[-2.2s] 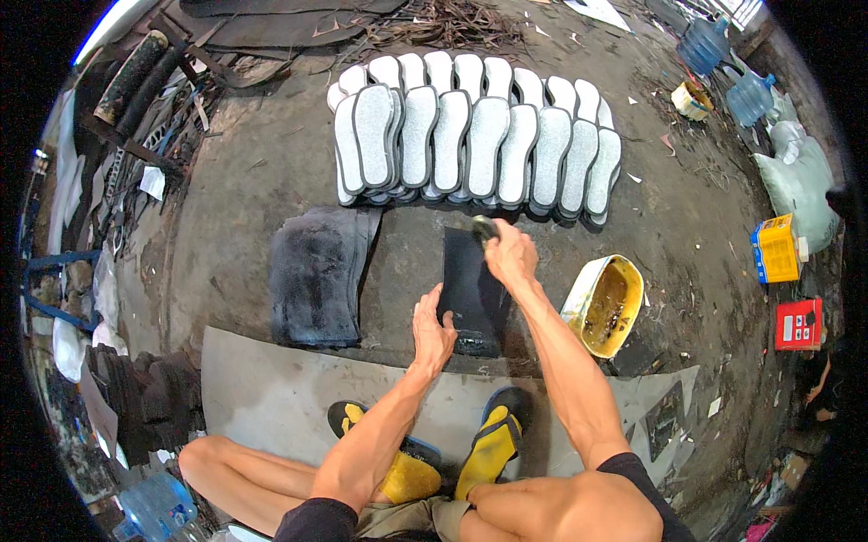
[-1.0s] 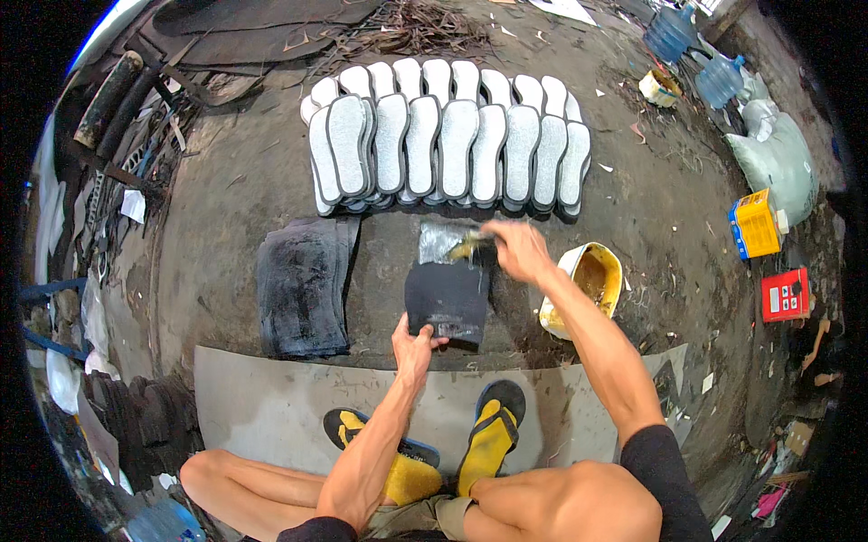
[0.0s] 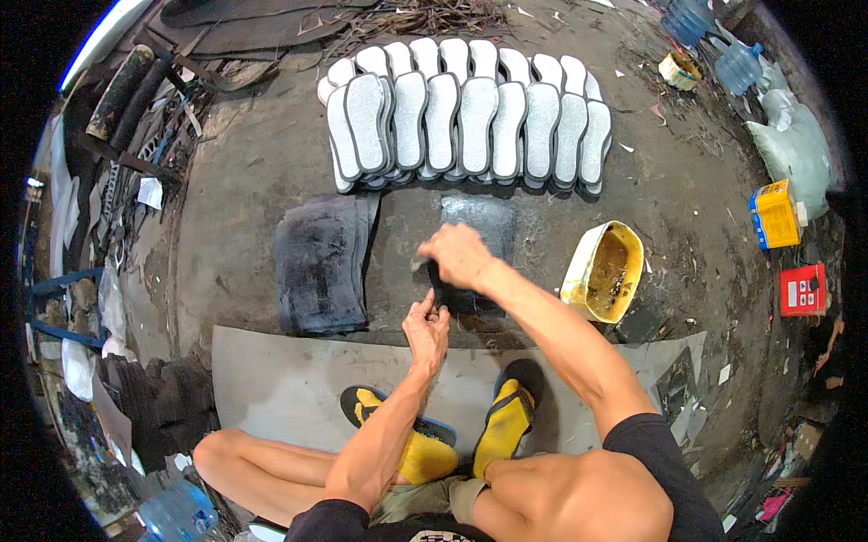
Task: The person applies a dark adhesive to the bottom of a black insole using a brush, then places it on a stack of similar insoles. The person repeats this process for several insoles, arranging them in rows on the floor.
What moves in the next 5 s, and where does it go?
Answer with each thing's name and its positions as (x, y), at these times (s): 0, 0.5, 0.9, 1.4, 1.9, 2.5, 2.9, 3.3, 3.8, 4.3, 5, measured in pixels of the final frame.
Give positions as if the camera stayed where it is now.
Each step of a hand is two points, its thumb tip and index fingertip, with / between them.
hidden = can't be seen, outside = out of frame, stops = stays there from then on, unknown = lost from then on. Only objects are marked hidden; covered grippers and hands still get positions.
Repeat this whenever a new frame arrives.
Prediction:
wide black glue spreader: (423, 264) (433, 282) (482, 296) (613, 342) (451, 283) (460, 212) (456, 255) (536, 291) (605, 355) (570, 355) (520, 353)
black rubber sole sheet: (477, 247) (477, 247) (477, 247) (477, 247) (477, 247) (477, 247) (477, 247) (473, 257) (487, 236) (523, 290) (417, 252)
left hand: (442, 309)/(430, 291) (428, 324)/(428, 299) (391, 335)/(390, 314) (400, 345)/(401, 326) (389, 346)/(388, 324) (423, 322)/(421, 304) (411, 303)/(409, 289) (437, 290)/(429, 283) (483, 269)/(470, 253) (476, 374)/(506, 385) (365, 300)/(356, 285)
right hand: (443, 255)/(433, 249) (461, 284)/(449, 276) (503, 283)/(495, 258) (615, 325)/(619, 317) (481, 268)/(453, 252) (480, 218)/(466, 200) (477, 256)/(458, 245) (545, 298)/(535, 275) (608, 335)/(610, 312) (585, 319)/(550, 286) (553, 324)/(541, 299)

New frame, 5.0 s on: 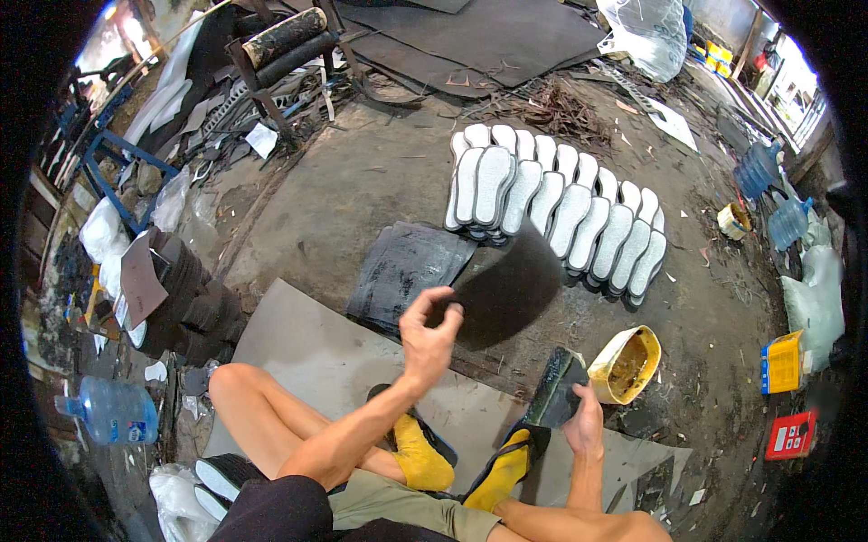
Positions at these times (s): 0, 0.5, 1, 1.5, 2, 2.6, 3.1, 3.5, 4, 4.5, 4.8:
wide black glue spreader: (557, 388) (586, 393) (637, 397) (645, 398) (645, 398) (645, 398) (645, 398) (645, 398) (645, 398) (645, 398) (621, 396)
black rubber sole sheet: (507, 290) (409, 275) stops
glue-stained square black cover: (654, 485) (654, 485) (654, 485) (654, 485) (654, 485) (665, 482) (707, 369) (621, 321) (606, 327) (544, 259) (598, 284)
left hand: (454, 309)/(451, 295) (359, 305)/(339, 296) (442, 347)/(445, 327) (441, 371)/(446, 349) (418, 361)/(458, 319) (431, 327)/(474, 298) (544, 308)/(540, 296) (568, 324)/(564, 312) (569, 364)/(564, 350) (503, 299)/(485, 284) (548, 308)/(529, 290)
right hand: (578, 387)/(574, 367) (600, 400)/(607, 385) (632, 405)/(629, 408) (624, 460)/(623, 458) (611, 481)/(611, 478) (647, 479)/(642, 476) (665, 422)/(656, 427) (629, 397)/(621, 387) (573, 387)/(614, 353) (622, 411)/(638, 403) (620, 412)/(608, 420)

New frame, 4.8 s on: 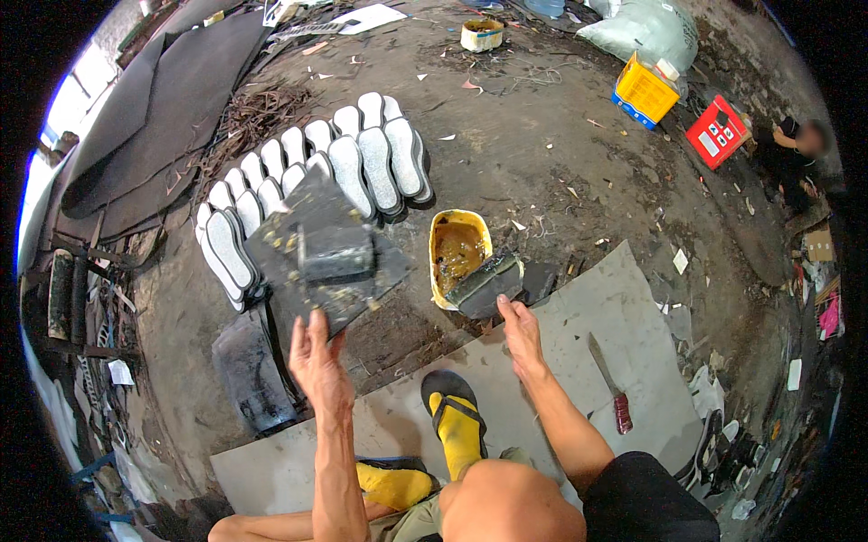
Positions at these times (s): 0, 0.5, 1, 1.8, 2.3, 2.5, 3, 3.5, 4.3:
wide black glue spreader: (487, 286) (615, 193) (460, 226) (469, 217) (511, 139) stops
white and yellow glue tub: (460, 255) (460, 255) (465, 274) (473, 302) (507, 191) (508, 196) (500, 178) stops
glue-stained square black cover: (328, 253) (464, 248) (464, 261) (475, 244) (521, 165) (517, 168) (517, 154) stops
left hand: (310, 319)/(301, 310) (433, 279)/(409, 266) (437, 291)/(398, 271) (446, 276)/(446, 281) (502, 185)/(490, 190) (506, 183)/(484, 163) (429, 169)/(453, 164) (277, 384)/(277, 383) (281, 433)/(277, 450)
right hand: (502, 299)/(500, 313) (638, 217)/(624, 228) (484, 219)/(505, 229) (531, 266)/(497, 282) (571, 179)/(539, 204) (549, 182)/(543, 203) (519, 193)/(533, 174) (454, 317)/(453, 294) (335, 278)/(322, 251)

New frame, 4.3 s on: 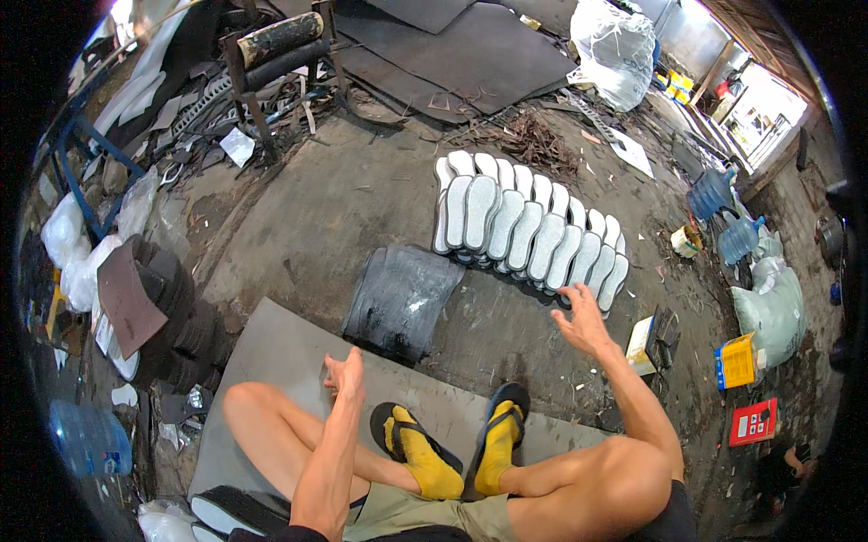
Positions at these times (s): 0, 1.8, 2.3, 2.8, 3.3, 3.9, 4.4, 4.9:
white black-edged insole: hidden (466, 206) (477, 218) (489, 246) (500, 316) (501, 319) (576, 364) (629, 497)
small bunch of white black-edged insoles: (479, 213) (499, 206) (507, 231) (522, 264) (482, 330) (479, 335) (552, 370) (624, 504)
left hand: (357, 351)/(324, 355) (457, 209)/(439, 219) (464, 225)/(470, 232) (480, 259)/(480, 264) (493, 336)/(499, 344) (503, 340)/(491, 339) (528, 386)/(518, 375) (456, 370)/(445, 378)
right hand: (555, 314)/(561, 292) (486, 237)/(502, 214) (503, 262)/(515, 241) (509, 303)/(530, 276) (489, 376)/(503, 341) (537, 362)/(559, 335) (539, 412)/(578, 382) (615, 485)/(635, 501)

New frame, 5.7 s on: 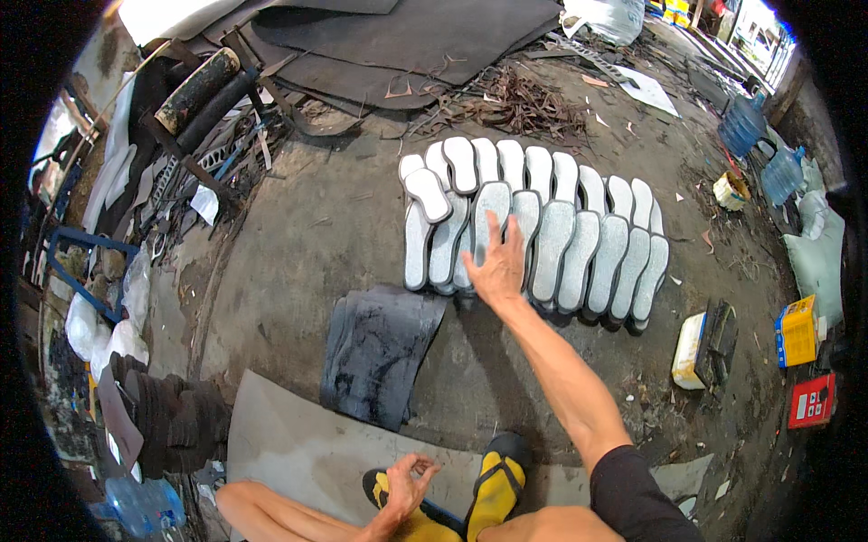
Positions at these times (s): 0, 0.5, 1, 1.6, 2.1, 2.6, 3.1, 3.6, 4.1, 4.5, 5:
stack of white black-edged insoles: (490, 217) (490, 217) (499, 220) (518, 229) (533, 221) (513, 272) (558, 239) (568, 255) (592, 249) (584, 252) (594, 385)
left hand: (436, 466)/(429, 463) (437, 465)/(435, 469) (437, 461)/(433, 459) (437, 457)/(432, 465) (432, 456)/(428, 461) (436, 424)/(441, 433) (482, 398)/(488, 419) (496, 394)/(493, 386) (521, 329)/(538, 343) (502, 384)/(522, 391) (526, 472)/(529, 468)
right hand: (471, 252)/(493, 212) (475, 262)/(490, 223) (484, 252)/(505, 213) (493, 278)/(516, 236) (514, 257)/(546, 221) (501, 322)/(528, 281) (527, 280)/(554, 245) (541, 304)/(576, 263) (561, 296)/(584, 256) (560, 301)/(586, 257) (565, 443)/(595, 396)

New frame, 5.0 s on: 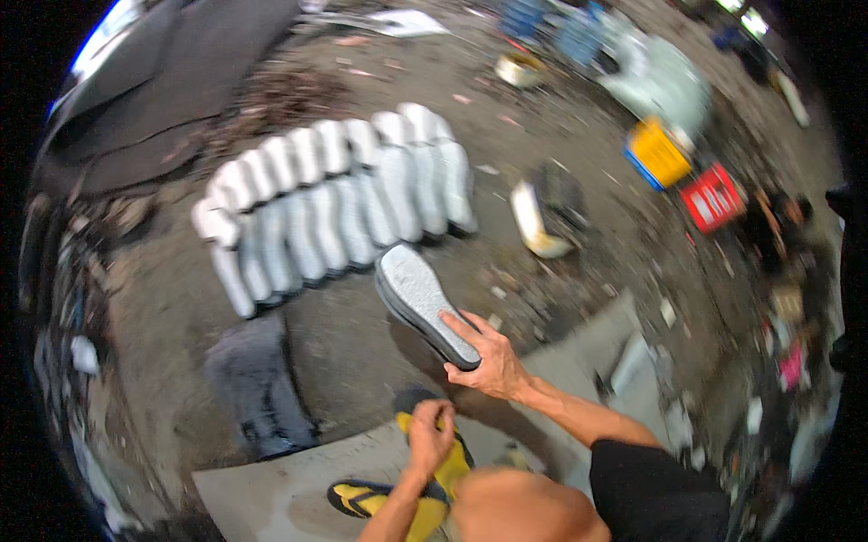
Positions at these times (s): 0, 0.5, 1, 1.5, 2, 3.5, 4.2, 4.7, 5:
stack of white black-edged insoles: (425, 305) (677, 367) (641, 393) stops
stack of white black-edged insoles: (397, 194) (397, 194) (397, 194) (397, 194) (396, 190) (443, 248) (489, 288) (444, 298) (395, 337)
left hand: (449, 411)/(448, 406) (441, 414)/(442, 410) (444, 417)/(446, 412) (446, 416)/(449, 408) (440, 422)/(446, 424) (422, 363)/(413, 353) (430, 334)/(437, 333) (387, 367)/(395, 358) (369, 359)/(389, 343)
right hand: (451, 368)/(444, 313) (646, 377)/(681, 371) (626, 399)/(654, 396) (506, 295)/(520, 260) (384, 214)/(411, 165) (435, 298)/(466, 250) (478, 335)/(509, 292) (457, 341)/(477, 285) (415, 389)/(433, 308)

